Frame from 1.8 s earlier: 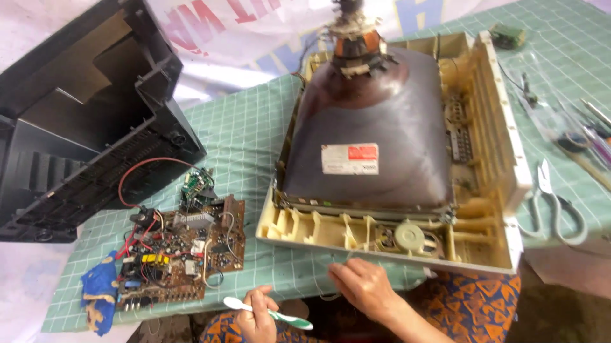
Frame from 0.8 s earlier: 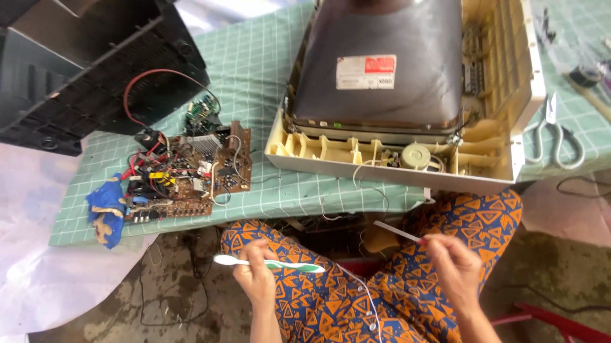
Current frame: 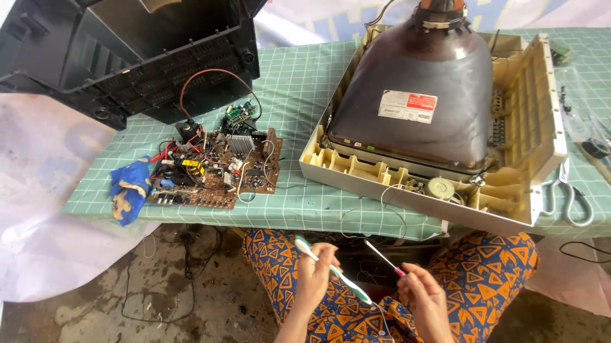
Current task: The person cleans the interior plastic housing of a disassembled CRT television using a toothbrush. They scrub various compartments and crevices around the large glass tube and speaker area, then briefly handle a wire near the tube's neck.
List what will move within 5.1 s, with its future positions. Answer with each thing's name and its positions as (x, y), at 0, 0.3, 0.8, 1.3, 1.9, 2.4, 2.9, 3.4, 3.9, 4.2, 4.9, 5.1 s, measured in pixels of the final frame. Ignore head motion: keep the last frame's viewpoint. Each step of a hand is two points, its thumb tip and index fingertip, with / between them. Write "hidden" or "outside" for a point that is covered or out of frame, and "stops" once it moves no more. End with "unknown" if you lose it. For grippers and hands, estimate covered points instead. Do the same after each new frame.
white and green toothbrush: (332, 270) (351, 269) (371, 263) (499, 242) outside (606, 177) stops
pink-handled screwdriver: (386, 259) (378, 257) (380, 255) (509, 252) outside hidden hidden hidden hidden hidden hidden hidden
grey-handled scissors: (565, 191) (565, 191) (565, 191) (565, 191) (565, 191) (565, 191) (570, 188) (594, 181) outside outside hidden hidden
CRT television front housing with tube: (432, 110) (432, 110) (432, 110) (432, 110) (432, 110) (432, 110) (432, 110) (432, 110) (432, 110) (432, 110) (432, 110) (444, 124)
left hand: (332, 251)/(339, 250) (355, 254)/(359, 257) (382, 257)/(383, 263) (386, 241)/(386, 233) (347, 192)/(346, 185) (342, 197)/(336, 188) (337, 204)/(332, 193) (329, 212)/(323, 202) (335, 204)/(328, 194) (338, 202)/(330, 193) (321, 152)/(309, 138) (324, 157)/(316, 153)
right hand: (410, 278)/(403, 267) (392, 280)/(381, 269) (391, 274)/(381, 271) (515, 261)/(515, 252) outside (592, 188)/(604, 184) (548, 204)/(579, 199) (571, 198)/(604, 184) outside (610, 194)/outside (542, 229)/(549, 207) (521, 216)/(537, 187)

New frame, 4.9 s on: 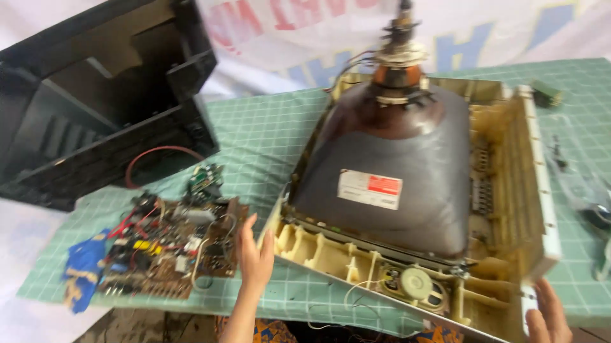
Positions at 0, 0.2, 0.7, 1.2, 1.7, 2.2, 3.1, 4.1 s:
CRT television front housing with tube: (406, 186) (408, 190) (398, 184) (394, 189) (399, 188) (400, 190) (395, 187) (400, 194)
left hand: (270, 233)/(256, 217) (280, 231)/(275, 222) (267, 233)/(274, 220) (267, 244)/(274, 231) (275, 267)/(271, 253) (278, 283)/(287, 273) (270, 241)/(266, 231) (280, 269)/(271, 258)
right hand: (533, 315)/(539, 283) (509, 293)/(524, 256) (506, 320)/(517, 266) (509, 322)/(528, 274) (537, 307)/(545, 261) (548, 292)/(551, 257) (516, 316)/(543, 295) (531, 275)/(541, 262)

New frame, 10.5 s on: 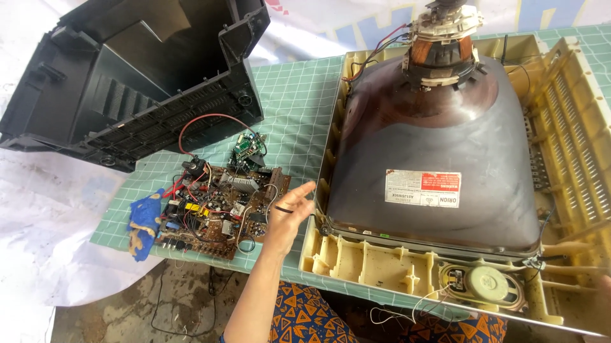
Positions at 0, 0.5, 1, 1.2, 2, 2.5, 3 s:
left hand: (313, 205)/(313, 185) (315, 221)/(306, 183) (317, 216)/(311, 196) (317, 219)/(301, 202) (361, 256)/(357, 237) (362, 254)/(361, 239) (355, 259)/(354, 247)

